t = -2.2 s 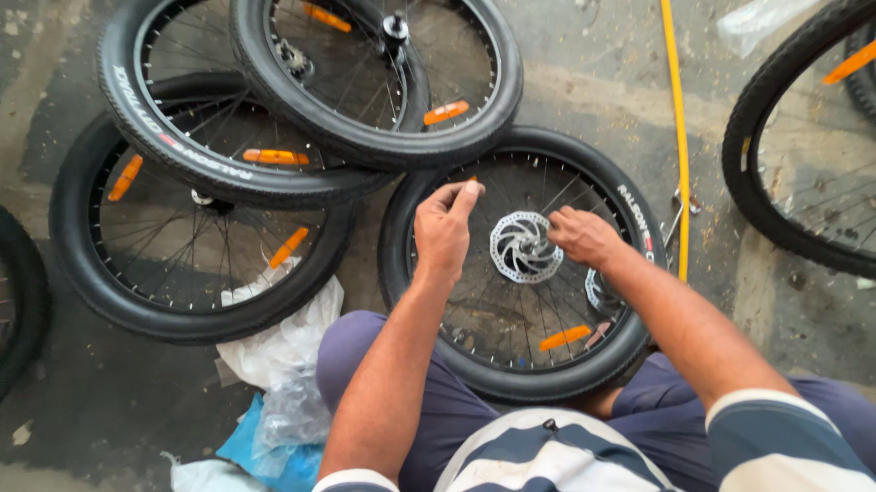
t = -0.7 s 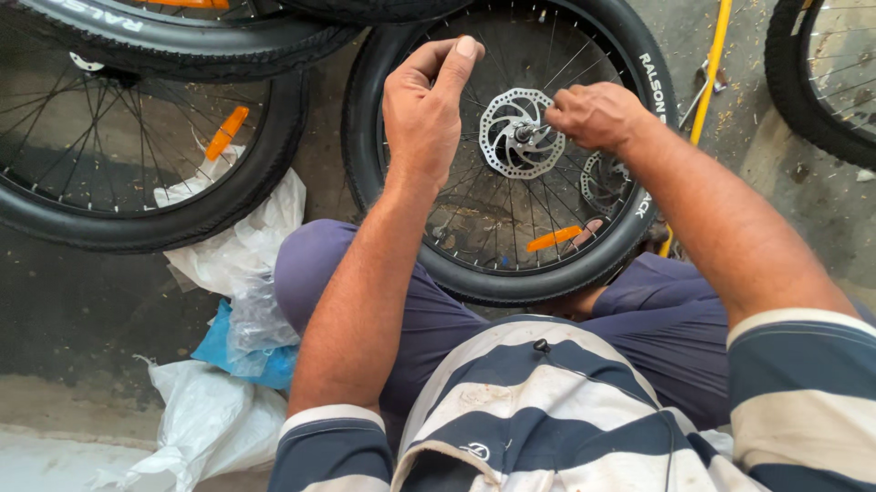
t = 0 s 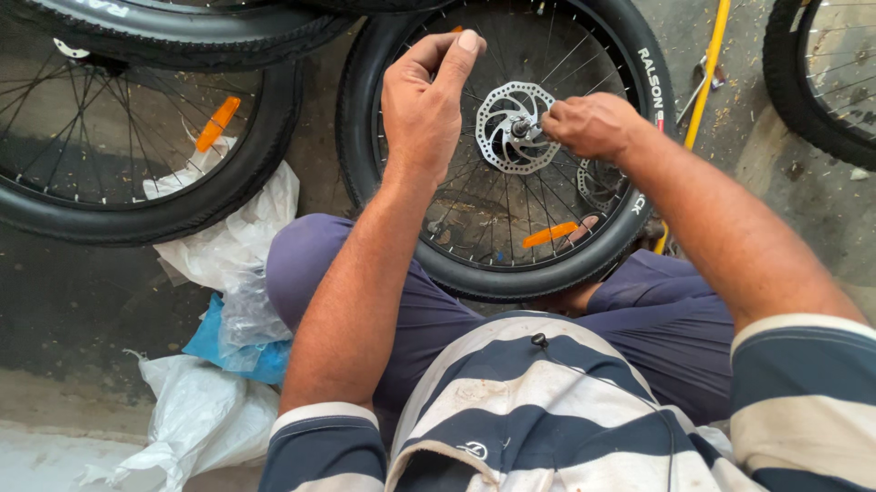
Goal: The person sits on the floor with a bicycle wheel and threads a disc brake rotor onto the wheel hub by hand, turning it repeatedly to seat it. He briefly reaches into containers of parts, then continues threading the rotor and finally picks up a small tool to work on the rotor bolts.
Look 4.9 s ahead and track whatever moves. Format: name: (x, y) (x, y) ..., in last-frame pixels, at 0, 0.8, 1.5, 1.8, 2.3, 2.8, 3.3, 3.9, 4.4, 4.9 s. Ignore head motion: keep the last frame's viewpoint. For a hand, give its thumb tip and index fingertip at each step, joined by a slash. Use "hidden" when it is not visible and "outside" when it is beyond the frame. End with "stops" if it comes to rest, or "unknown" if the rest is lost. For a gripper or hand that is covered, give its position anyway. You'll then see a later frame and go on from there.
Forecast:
small metal hex key: hidden hidden (541, 121) (536, 124) (528, 130) (536, 123) (536, 123) (536, 124) (533, 119) (524, 114)
left hand: (467, 39)/(480, 41) (465, 40)/(478, 42) (467, 46)/(479, 48) (469, 49)/(479, 49) (469, 56)/(480, 56) (465, 55)/(478, 57) (469, 64)/(481, 65) stops
right hand: (553, 130)/(558, 123) (562, 115)/(558, 111) (531, 131)/(546, 116) (526, 120)/(538, 116) (527, 133)/(538, 126) (534, 123)/(534, 120) (537, 111)/(548, 121) (534, 118)/(532, 112) (538, 117)/(532, 112) (535, 128)/(522, 113)

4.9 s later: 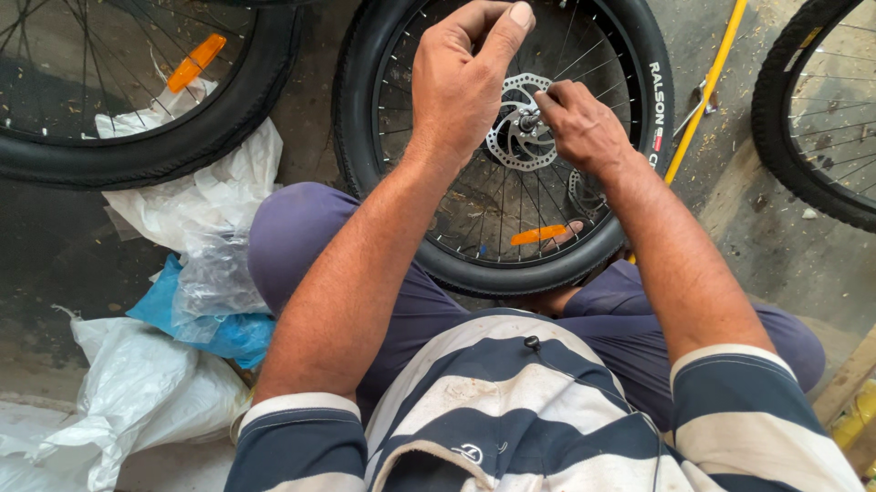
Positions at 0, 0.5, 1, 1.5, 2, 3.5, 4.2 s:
left hand: (521, 12)/(532, 19) (520, 9)/(531, 12) (521, 9)/(532, 17) (519, 9)/(530, 16) (521, 9)/(530, 33) (526, 18)/(532, 41) (524, 19)/(533, 44)
right hand: (552, 111)/(540, 94) (555, 93)/(553, 87) (552, 90)/(560, 89) (540, 106)/(545, 106) (561, 103)/(559, 98) (553, 105)/(562, 104) (535, 94)/(549, 98)

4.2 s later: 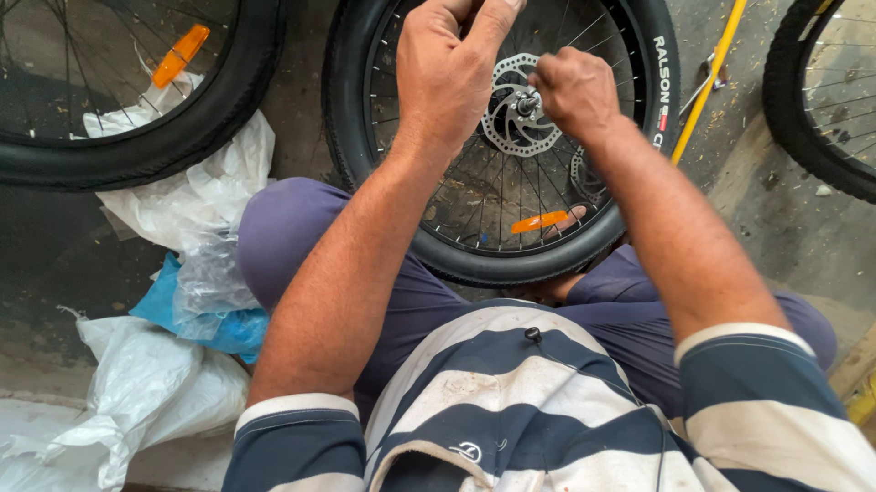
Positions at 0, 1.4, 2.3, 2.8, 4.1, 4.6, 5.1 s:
small metal hex key: hidden (534, 95) hidden hidden (542, 130) hidden hidden
left hand: outside/(522, 18) outside/(517, 25) outside/(522, 15) outside/(520, 29) (501, 42)/(472, 103) (496, 47)/(464, 99) (497, 42)/(472, 92)
right hand: (533, 73)/(547, 76) (535, 90)/(547, 86) (559, 86)/(550, 81) (560, 85)/(553, 79) (550, 127)/(546, 131) (539, 129)/(535, 129) (524, 129)/(542, 133)

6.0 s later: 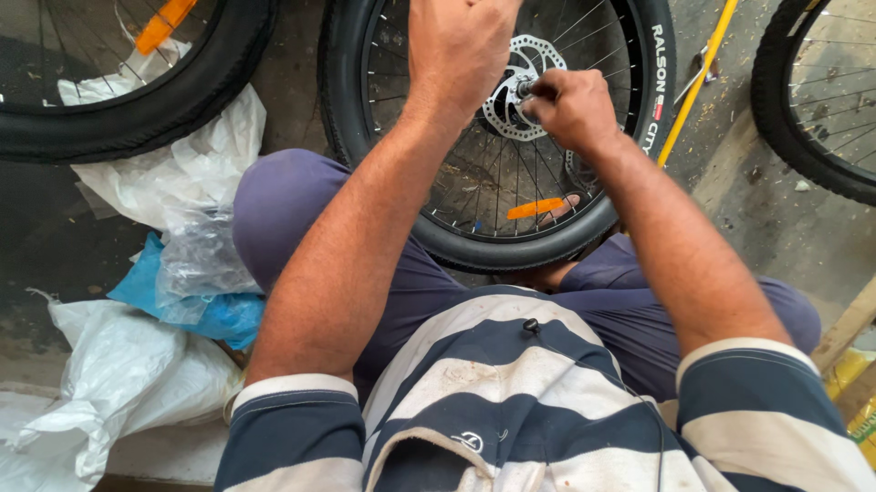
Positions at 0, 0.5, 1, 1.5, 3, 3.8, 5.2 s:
small metal hex key: (527, 92) (555, 77) (550, 82) hidden (533, 92) (535, 88) (525, 82)
left hand: outside/(493, 28) outside/(501, 20) (507, 4)/(509, 17) (511, 6)/(514, 18) (512, 10)/(519, 17) (504, 6)/(515, 11) outside
right hand: (530, 98)/(534, 91) (536, 76)/(544, 74) (537, 90)/(537, 77) (529, 87)/(531, 95) (536, 92)/(534, 88) (539, 88)/(533, 87) (539, 101)/(518, 90)

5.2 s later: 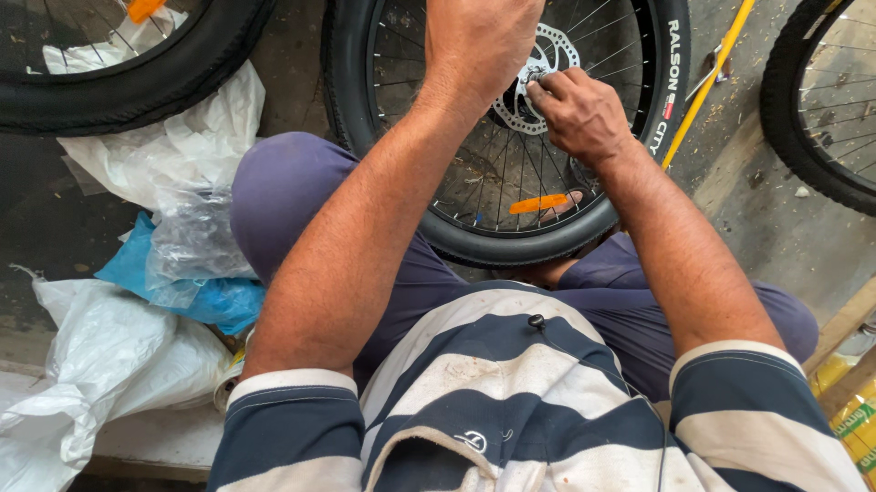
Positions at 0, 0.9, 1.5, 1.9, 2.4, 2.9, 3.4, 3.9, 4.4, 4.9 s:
small metal hex key: (539, 78) (566, 76) (562, 69) (560, 74) (557, 81) (557, 76) (556, 71) (556, 66) (556, 60) (556, 54)
right hand: (552, 98)/(532, 86) (551, 82)/(554, 71) (548, 66)/(554, 62) (567, 85)/(568, 75) (544, 82)/(554, 75) (553, 101)/(559, 94) (530, 120)/(539, 88) (559, 56)/(562, 58) (550, 62)/(549, 64) (541, 60)/(544, 57)

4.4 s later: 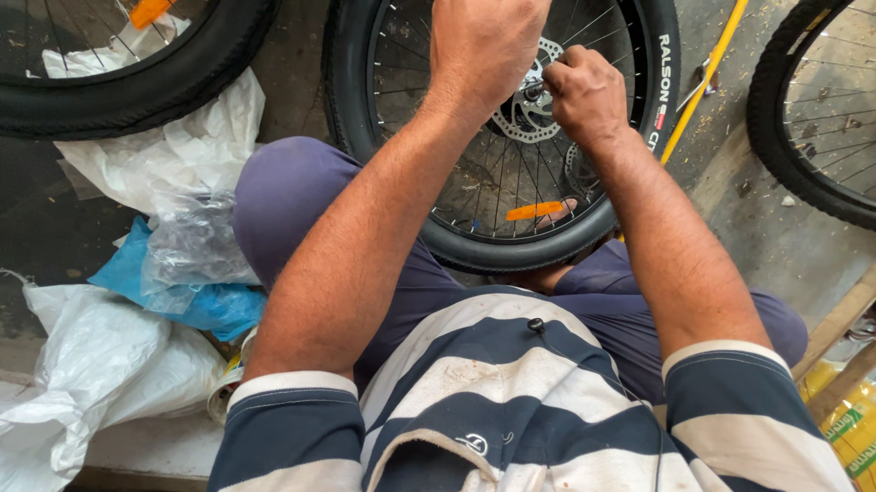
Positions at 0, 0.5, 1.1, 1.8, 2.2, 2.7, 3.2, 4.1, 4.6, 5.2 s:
small metal hex key: (555, 76) (554, 70) (558, 60) (545, 70) (541, 75) (537, 82) (532, 89) (551, 70) (559, 61) (554, 74)
left hand: (527, 6)/(527, 19) (536, 11)/(540, 20) (541, 8)/(542, 19) (541, 3)/(547, 12) (524, 9)/(528, 16) outside/(517, 30) outside/(526, 16) outside/(528, 15) (532, 9)/(534, 22) (526, 3)/(526, 15)
right hand: (549, 78)/(548, 80) (540, 75)/(543, 73) (539, 63)/(550, 66) (530, 74)/(535, 69) (531, 79)/(538, 77) (555, 93)/(550, 90) (526, 100)/(541, 93) (536, 68)/(542, 64) (547, 52)/(552, 48) (541, 72)/(548, 64)

